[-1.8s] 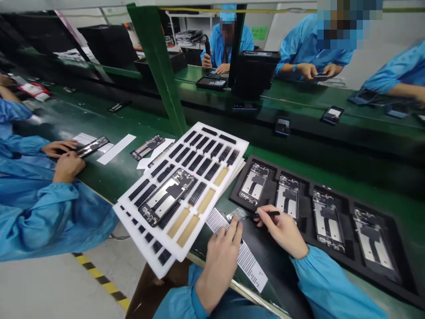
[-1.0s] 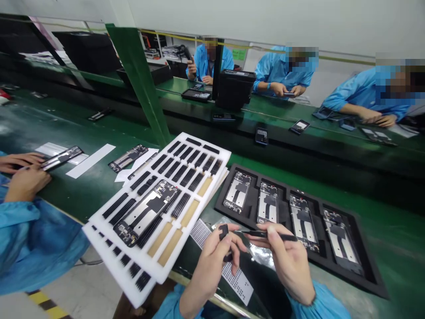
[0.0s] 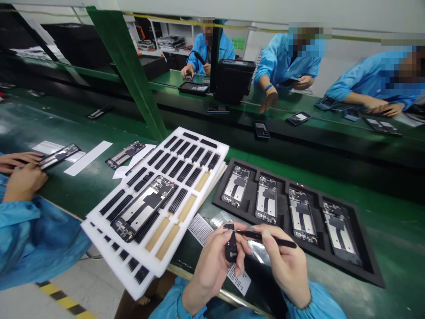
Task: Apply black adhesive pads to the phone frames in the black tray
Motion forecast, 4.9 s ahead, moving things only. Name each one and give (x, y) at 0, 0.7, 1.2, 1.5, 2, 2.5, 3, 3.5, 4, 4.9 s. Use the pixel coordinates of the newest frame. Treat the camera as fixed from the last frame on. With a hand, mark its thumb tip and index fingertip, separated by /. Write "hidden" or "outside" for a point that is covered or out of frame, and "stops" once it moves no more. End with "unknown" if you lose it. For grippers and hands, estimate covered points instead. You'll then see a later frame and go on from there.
black tweezers: (266, 237) (282, 240) (282, 240) (295, 253) (295, 256) (305, 260) (424, 242) (413, 242) (409, 240) (407, 239)
stack of small black plastic parts: (230, 244) (242, 244) (250, 244) (254, 244) (261, 248) (268, 255) (290, 230) (315, 232) hidden hidden
left hand: (232, 231)/(245, 230) (236, 245)/(250, 233) (242, 239)/(249, 227) (264, 243)/(264, 240) (273, 252)/(276, 249) (272, 251)/(282, 257) (294, 242)/(307, 234) (321, 241)/(321, 238) (309, 229)/(321, 235) (308, 225)/(314, 229)
right hand: (263, 233)/(252, 231) (280, 233)/(272, 234) (281, 234)/(272, 233) (295, 246)/(284, 236) (294, 249)/(280, 241) (302, 254)/(286, 245) outside/(417, 233) (416, 235)/(409, 235) (412, 234)/(405, 233) (413, 232)/(403, 232)

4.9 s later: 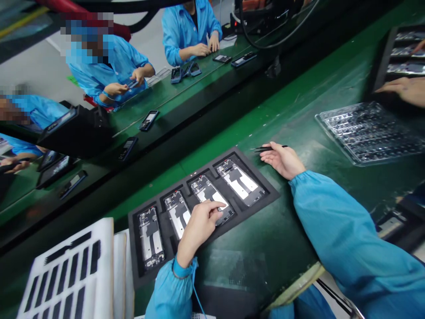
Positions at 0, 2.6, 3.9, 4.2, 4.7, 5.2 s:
black tweezers: (270, 148) (181, 254) outside outside outside (205, 263)
stack of small black plastic parts: hidden hidden outside outside outside (193, 301)
left hand: (219, 213)/(226, 208) outside outside outside outside outside/(187, 282)
right hand: (268, 140)/(265, 146) (161, 272)/(182, 272) outside outside outside (195, 259)/(202, 257)

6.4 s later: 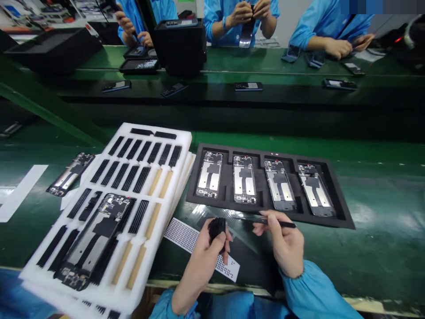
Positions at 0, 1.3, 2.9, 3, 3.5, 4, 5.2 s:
black tweezers: (272, 222) (264, 236) (375, 185) (376, 185) (375, 185) (375, 184) (387, 183)
stack of small black plastic parts: (217, 233) (227, 241) (246, 199) (244, 200) (244, 197) (241, 195) (230, 192)
left hand: (225, 233)/(227, 232) (235, 245)/(238, 234) (234, 201)/(249, 193) (236, 201)/(249, 194) (247, 197)/(249, 196) (247, 197)/(246, 195) (231, 190)/(224, 190)
right hand: (271, 216)/(261, 215) (264, 230)/(253, 231) (382, 178)/(369, 182) (379, 180)/(368, 181) (375, 182)/(370, 178) (375, 182)/(371, 178) (398, 176)/(393, 181)

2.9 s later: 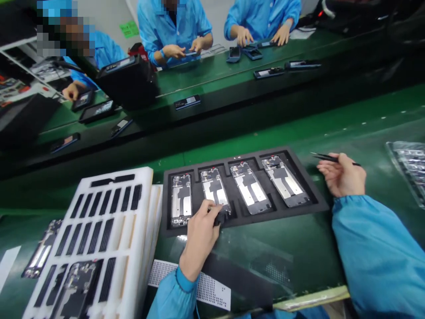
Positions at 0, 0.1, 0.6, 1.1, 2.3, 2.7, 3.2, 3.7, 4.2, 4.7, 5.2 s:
black tweezers: (335, 159) (336, 160) (335, 160) (335, 159) (339, 158) (232, 230) (189, 244) (191, 254) (195, 268) (199, 266) (238, 236)
stack of small black plastic parts: (220, 216) (220, 217) (218, 215) (215, 213) (198, 217) (182, 285) (193, 278) (168, 283) (167, 292) (170, 290) (167, 280)
left hand: (209, 223)/(223, 208) (212, 221)/(223, 209) (221, 214)/(224, 212) (221, 214)/(220, 212) (199, 216)/(192, 218) (171, 296)/(181, 274) (180, 292)/(189, 256) (159, 276)/(173, 261) (152, 281)/(176, 270) (166, 279)/(177, 271) (174, 274)/(175, 260)
right hand: (339, 151)/(329, 158) (337, 153)/(328, 158) (335, 156)/(328, 155) (335, 156)/(328, 155) (346, 149)/(341, 157) (231, 227)/(231, 229) (181, 247)/(184, 250) (187, 249)/(186, 250) (190, 265)/(187, 264) (194, 265)/(188, 264) (232, 232)/(231, 234)

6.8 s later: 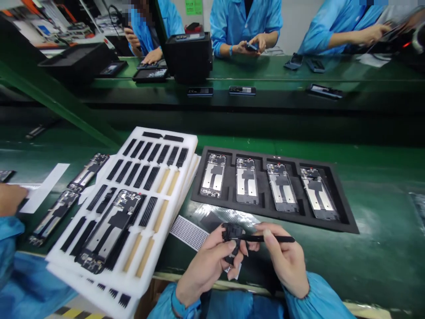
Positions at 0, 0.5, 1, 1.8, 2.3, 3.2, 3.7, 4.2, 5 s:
black tweezers: (267, 238) (269, 240) (280, 234) (271, 226) (302, 207) stops
stack of small black plastic parts: (232, 237) (234, 240) (229, 231) (232, 227) (210, 194) (200, 184) (198, 183) (202, 186) (208, 185)
left hand: (238, 242)/(241, 239) (239, 243)/(243, 244) (233, 230)/(237, 238) (237, 232)/(244, 232) (212, 198)/(210, 189) (211, 183)/(206, 187) (209, 183)/(203, 186) (208, 185)/(204, 184) (216, 191)/(203, 185)
right hand: (266, 230)/(254, 228) (267, 235)/(256, 232) (281, 225)/(269, 220) (274, 217)/(261, 214) (307, 201)/(294, 199) (310, 198)/(296, 200) stops

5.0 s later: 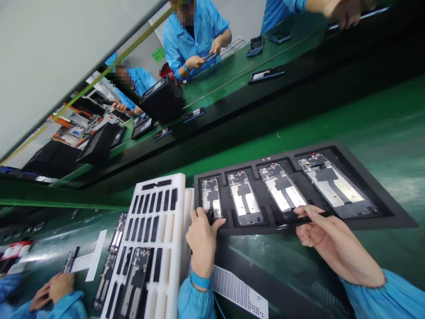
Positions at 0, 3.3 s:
black foam tray of phone frames: (277, 191) (306, 145)
right hand: (306, 209)/(296, 214) (311, 170)/(315, 158)

